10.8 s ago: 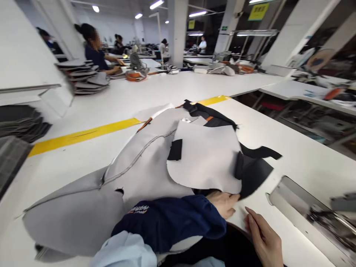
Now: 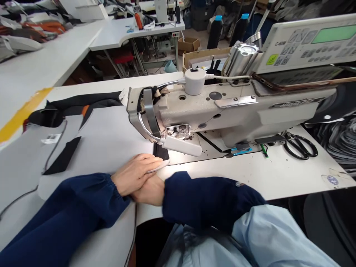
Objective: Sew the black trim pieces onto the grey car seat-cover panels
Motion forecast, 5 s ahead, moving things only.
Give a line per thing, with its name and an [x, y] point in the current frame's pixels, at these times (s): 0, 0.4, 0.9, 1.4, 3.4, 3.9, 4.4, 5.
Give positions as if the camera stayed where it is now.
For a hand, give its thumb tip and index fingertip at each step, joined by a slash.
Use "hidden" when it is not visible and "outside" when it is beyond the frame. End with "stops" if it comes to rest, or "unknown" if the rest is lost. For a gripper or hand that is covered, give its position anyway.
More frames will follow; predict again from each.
grey seat cover with black trim: [86, 159] [90, 169] [91, 171] [95, 161] [90, 195] [84, 172] [94, 168] [95, 157]
left hand: [151, 173]/[164, 165] [146, 176]/[160, 170] [151, 172]/[163, 167] [154, 156]/[162, 154] [148, 207]/[147, 201] [135, 176]/[144, 169] [141, 173]/[152, 173] [145, 157]/[143, 162]
right hand: [132, 189]/[130, 188] [161, 196]/[161, 192] [165, 187]/[165, 187] [164, 168]/[164, 171] unknown

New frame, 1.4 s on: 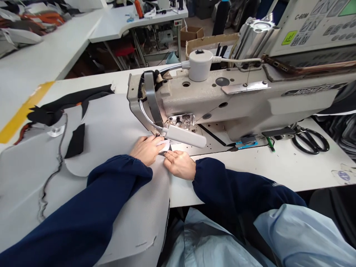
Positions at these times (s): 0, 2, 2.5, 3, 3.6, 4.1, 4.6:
grey seat cover with black trim: [97, 152] [93, 185] [86, 163] [96, 159] [97, 148] stops
left hand: [156, 148]/[164, 147] [150, 198]/[150, 192] [138, 167]/[146, 161] [143, 165]/[154, 166] [147, 149]/[145, 154] [153, 150]/[156, 153] unknown

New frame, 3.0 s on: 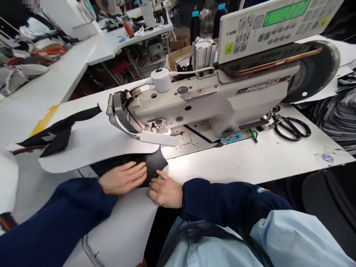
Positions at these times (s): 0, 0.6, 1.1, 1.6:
grey seat cover with black trim: [92, 167] [93, 157] stops
left hand: [135, 169]/[145, 169] [138, 154]/[137, 159] [144, 155]/[147, 157] unknown
right hand: [154, 195]/[151, 193] [155, 173]/[148, 164] [161, 174]/[162, 173] [159, 168]/[156, 162]

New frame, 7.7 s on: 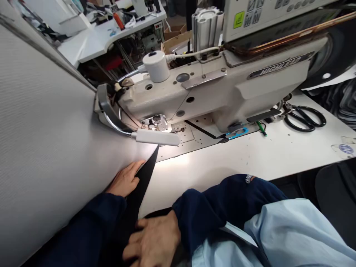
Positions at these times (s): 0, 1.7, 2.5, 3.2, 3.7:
grey seat cover with black trim: [61, 148] [36, 168] [48, 136] [65, 155] [62, 149]
left hand: [134, 178]/[144, 162] [153, 174]/[161, 161] [152, 152]/[155, 150] [152, 170]/[160, 158] [152, 154]/[155, 158]
right hand: outside [163, 229]/[165, 226] [166, 184]/[163, 183] [167, 193]/[165, 193] [161, 168]/[163, 172]

